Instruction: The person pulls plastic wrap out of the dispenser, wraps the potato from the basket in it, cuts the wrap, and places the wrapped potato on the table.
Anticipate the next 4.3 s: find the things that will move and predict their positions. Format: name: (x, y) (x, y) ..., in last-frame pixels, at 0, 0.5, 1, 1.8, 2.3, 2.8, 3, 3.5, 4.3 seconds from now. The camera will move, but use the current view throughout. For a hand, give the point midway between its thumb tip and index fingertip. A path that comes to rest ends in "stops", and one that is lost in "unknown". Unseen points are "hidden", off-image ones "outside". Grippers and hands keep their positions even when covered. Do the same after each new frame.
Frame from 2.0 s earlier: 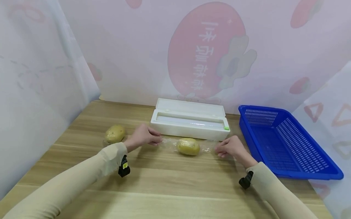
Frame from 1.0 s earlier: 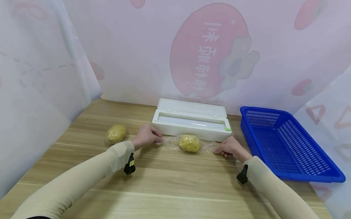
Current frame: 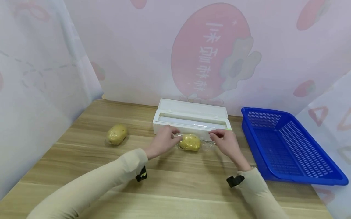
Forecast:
yellow potato: (190, 142) (192, 145) (190, 146) (189, 151) (189, 151) (189, 150) (190, 150) stops
clear plastic wrap sheet: (192, 143) (193, 146) (194, 156) (191, 160) (190, 160) (189, 155) (189, 152) (190, 149) (192, 150)
left hand: (175, 135) (183, 140) (185, 146) (179, 147) (173, 153) (175, 157) (179, 160) (185, 152) (185, 145)
right hand: (203, 135) (193, 140) (188, 144) (195, 148) (191, 163) (188, 161) (188, 156) (191, 151) (188, 145)

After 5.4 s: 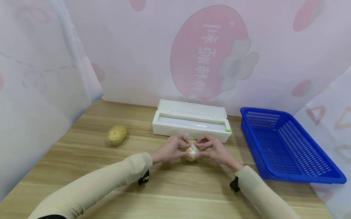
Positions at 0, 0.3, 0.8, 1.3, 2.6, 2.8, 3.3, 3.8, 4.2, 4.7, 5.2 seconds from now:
yellow potato: (191, 150) (191, 151) (191, 152) (191, 152) (189, 156) (189, 158) (187, 158) (189, 158) (189, 159) stops
clear plastic wrap sheet: (191, 149) (192, 150) (191, 150) (191, 150) (190, 156) (190, 157) (190, 162) (192, 163) (192, 163) stops
left hand: (184, 150) (184, 150) (182, 147) (184, 150) (179, 151) (177, 149) (177, 148) (176, 154) (176, 158) (182, 164) (183, 167)
right hand: (189, 149) (189, 147) (187, 147) (187, 146) (190, 146) (187, 149) (184, 153) (190, 151) (197, 151) (193, 149) (192, 154)

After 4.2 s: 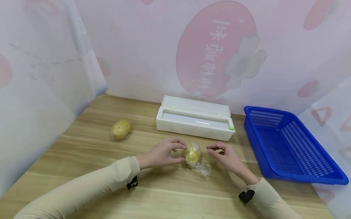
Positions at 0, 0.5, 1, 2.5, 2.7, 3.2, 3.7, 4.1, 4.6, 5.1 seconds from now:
clear plastic wrap sheet: (195, 160) (197, 159) (198, 159) (194, 155) (194, 155) (193, 155) (194, 156) (193, 155) (191, 155) (188, 153)
left hand: (180, 154) (186, 160) (186, 164) (190, 152) (190, 152) (189, 151) (189, 151) (188, 151) (186, 152) (182, 152)
right hand: (200, 149) (197, 146) (195, 151) (191, 152) (190, 152) (188, 149) (189, 147) (189, 146) (188, 147) (185, 151)

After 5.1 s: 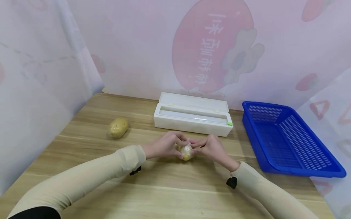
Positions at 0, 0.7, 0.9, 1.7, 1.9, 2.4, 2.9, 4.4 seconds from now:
left hand: (180, 149) (180, 149) (181, 149) (182, 140) (182, 147) (183, 149) (184, 151) unknown

